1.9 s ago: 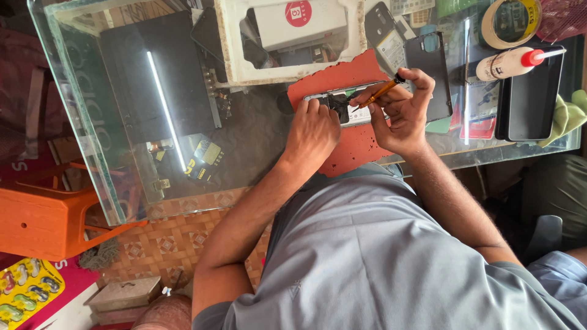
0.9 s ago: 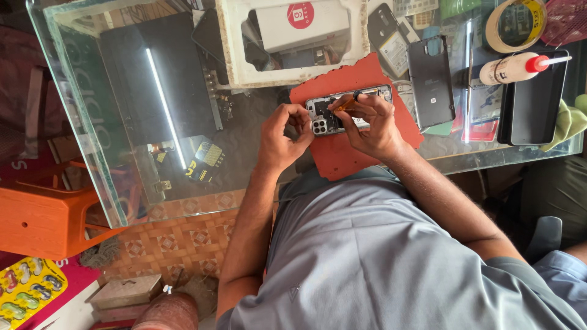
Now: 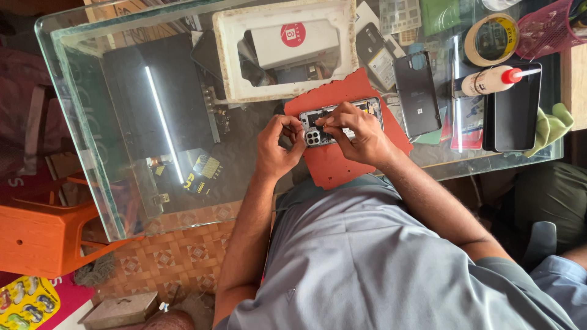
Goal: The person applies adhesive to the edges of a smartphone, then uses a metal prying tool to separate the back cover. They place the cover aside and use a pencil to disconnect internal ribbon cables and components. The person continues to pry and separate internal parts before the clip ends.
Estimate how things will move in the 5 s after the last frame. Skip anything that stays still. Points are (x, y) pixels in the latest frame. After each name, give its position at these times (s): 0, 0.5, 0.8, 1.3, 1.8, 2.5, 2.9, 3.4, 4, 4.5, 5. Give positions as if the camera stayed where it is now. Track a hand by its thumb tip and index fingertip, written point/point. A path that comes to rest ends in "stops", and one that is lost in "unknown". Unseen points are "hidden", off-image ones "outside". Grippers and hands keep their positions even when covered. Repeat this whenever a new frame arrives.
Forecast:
orange precision screwdriver: (323, 122) (318, 126) (326, 116) (331, 113) (333, 112) (326, 122) (330, 117) (325, 120) (341, 108) (356, 101) (361, 98)
left hand: (303, 132)/(298, 125) (302, 131)/(297, 125) (302, 132)/(297, 127) (302, 132)/(298, 127) (303, 133)/(300, 126) (304, 134)/(300, 127) (305, 134)/(300, 129) (308, 133)/(309, 128) (322, 130)/(318, 127) (316, 132)/(317, 127) (318, 126)/(316, 118)
right hand: (327, 128)/(331, 120) (325, 131)/(319, 123) (325, 120)/(328, 106) (320, 121)/(337, 99) (327, 123)/(338, 102) (321, 130)/(331, 110) (319, 121)/(331, 101) (333, 131)/(333, 118) (340, 117)/(352, 95) (353, 111)/(372, 87) (360, 106)/(379, 81)

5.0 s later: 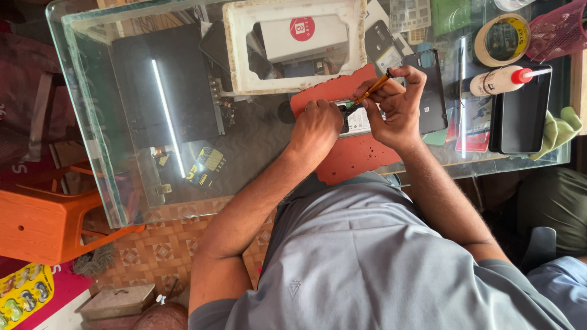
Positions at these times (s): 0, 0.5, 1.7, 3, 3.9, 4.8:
orange precision screwdriver: (371, 90) (371, 89) (334, 118) (328, 100) stops
left hand: (326, 118)/(324, 110) (327, 114)/(324, 111) (278, 103)/(283, 90) (266, 110)/(268, 91) (255, 111)/(270, 91) (259, 111)/(274, 93)
right hand: (369, 99)/(391, 73) (367, 99)/(389, 73) (321, 118)/(328, 108) (328, 103)/(332, 91) (323, 110)/(339, 90) (321, 111)/(340, 87)

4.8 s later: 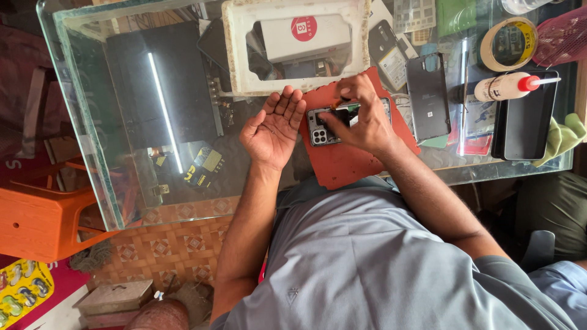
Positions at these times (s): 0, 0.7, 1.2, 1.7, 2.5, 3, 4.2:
orange precision screwdriver: (336, 102) (331, 109) (354, 98) (453, 95) (465, 79) (327, 109) (315, 108)
left hand: (261, 112)/(277, 94) (247, 112)/(265, 94) (266, 90)/(288, 88) (415, 31)/(455, 52) (372, 80)/(386, 67) (321, 149)/(298, 105) (321, 151)/(284, 99)
right hand: (325, 113)/(345, 89) (333, 116)/(335, 110) (359, 101)/(366, 98) (447, 100)/(454, 99) (468, 91)/(462, 84) (325, 117)/(337, 98) (319, 113)/(319, 106)

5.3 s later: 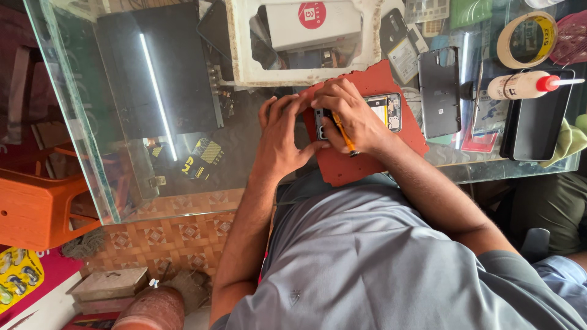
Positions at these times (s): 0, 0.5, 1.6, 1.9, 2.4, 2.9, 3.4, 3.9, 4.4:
orange precision screwdriver: (343, 132) (378, 125) (374, 98) (376, 100) (370, 100) (333, 116) (331, 116) (330, 115) (328, 112)
left hand: (327, 144)/(303, 98) (322, 107)/(319, 108) (315, 102)/(313, 100) (311, 106)/(307, 105) (310, 113)/(305, 107) (307, 117)/(304, 110) (303, 115)/(293, 108) stops
right hand: (329, 120)/(318, 103) (353, 121)/(358, 111) (357, 114)/(392, 87) (358, 113)/(394, 86) (353, 115)/(387, 88) (334, 124)/(336, 115) (326, 124)/(326, 122) (327, 117)/(329, 106) (322, 118)/(327, 99)

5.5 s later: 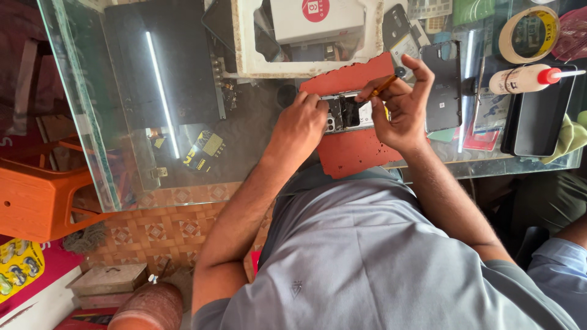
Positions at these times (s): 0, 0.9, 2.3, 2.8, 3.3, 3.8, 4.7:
orange precision screwdriver: (382, 87) (513, 89) (417, 97) (345, 114) (332, 128) (332, 130) (332, 134)
opened smartphone with exposed battery: (358, 110) (344, 108) (364, 109) (365, 100) stops
left hand: (321, 118)/(320, 112) (405, 113)/(409, 100) (350, 139)/(339, 94) (333, 137)/(315, 89) (323, 132)/(315, 92) stops
right hand: (377, 96)/(406, 62) (488, 93)/(551, 78) (407, 107)/(448, 85) (341, 125)/(358, 108) (326, 138)/(331, 126) (335, 130)/(332, 122) (331, 133)/(332, 125)

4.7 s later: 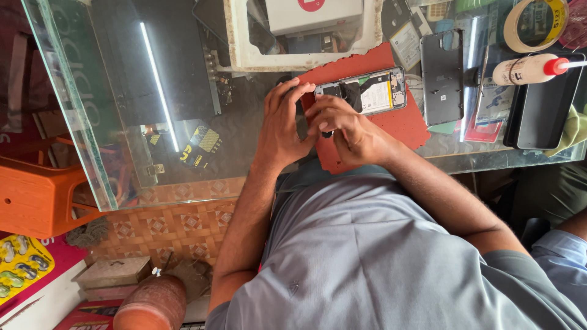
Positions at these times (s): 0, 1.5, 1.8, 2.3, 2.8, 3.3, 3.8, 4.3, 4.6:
orange precision screwdriver: (327, 131) (430, 94) (443, 93) (431, 95) (422, 96) (421, 96) (410, 92) stops
left hand: (317, 124)/(308, 85) (335, 127)/(328, 105) (335, 129)/(326, 103) (337, 129)/(328, 106) (336, 131)/(328, 108) (336, 131)/(328, 107) (364, 128)/(343, 98) (376, 120)/(381, 89) (376, 119)/(382, 88)
right hand: (326, 129)/(326, 123) (413, 102)/(452, 88) (424, 99)/(466, 89) (415, 101)/(454, 91) (410, 103)/(442, 94) (410, 103)/(439, 94) (400, 97)/(427, 85) (401, 106)/(429, 96) (406, 104)/(434, 94)

